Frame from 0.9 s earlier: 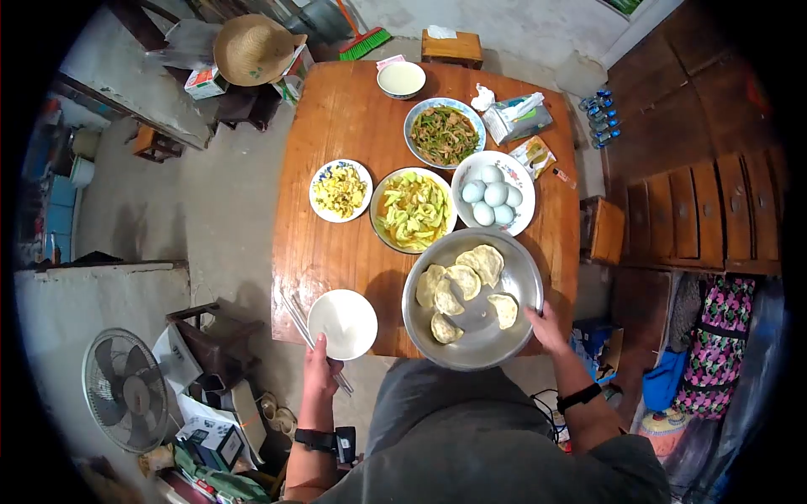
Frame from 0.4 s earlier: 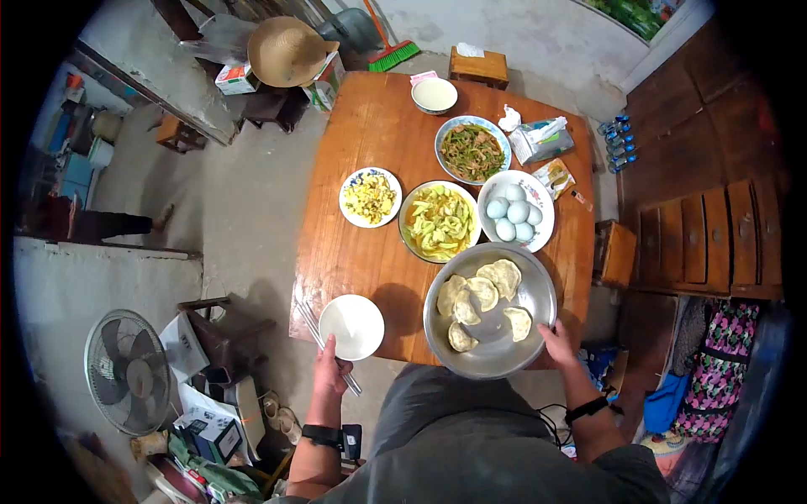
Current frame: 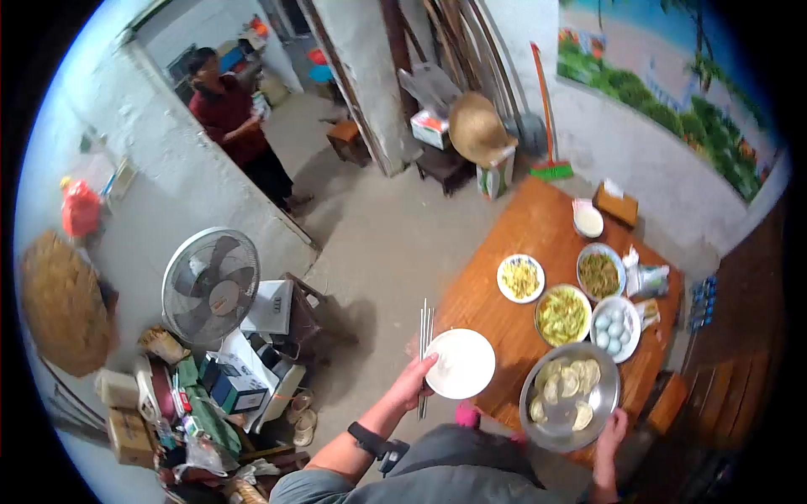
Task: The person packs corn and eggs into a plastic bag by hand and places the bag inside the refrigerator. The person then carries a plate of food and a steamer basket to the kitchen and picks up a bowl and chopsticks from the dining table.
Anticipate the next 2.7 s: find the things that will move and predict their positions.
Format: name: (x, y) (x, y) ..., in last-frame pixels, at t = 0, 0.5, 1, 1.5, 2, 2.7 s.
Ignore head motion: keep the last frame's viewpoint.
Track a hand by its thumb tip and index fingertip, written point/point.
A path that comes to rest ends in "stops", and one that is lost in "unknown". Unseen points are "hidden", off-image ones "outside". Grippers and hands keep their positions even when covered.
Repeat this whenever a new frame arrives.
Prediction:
empty white bowl: (459, 363) (327, 441) (215, 369) (220, 276) (288, 194) (412, 270)
bunch of metal chopsticks: (425, 358) (288, 443) (195, 372) (199, 281) (263, 197) (405, 240)
left hand: (431, 353)/(441, 355) (289, 438)/(307, 424) (193, 370)/(208, 362) (198, 275)/(212, 272) (267, 188)/(280, 192) (405, 248)/(413, 255)
right hand: (610, 416)/(613, 412) (504, 463)/(500, 458) (315, 400)/(317, 410) (326, 298)/(323, 307) (381, 266)/(376, 273) (410, 279)/(424, 284)

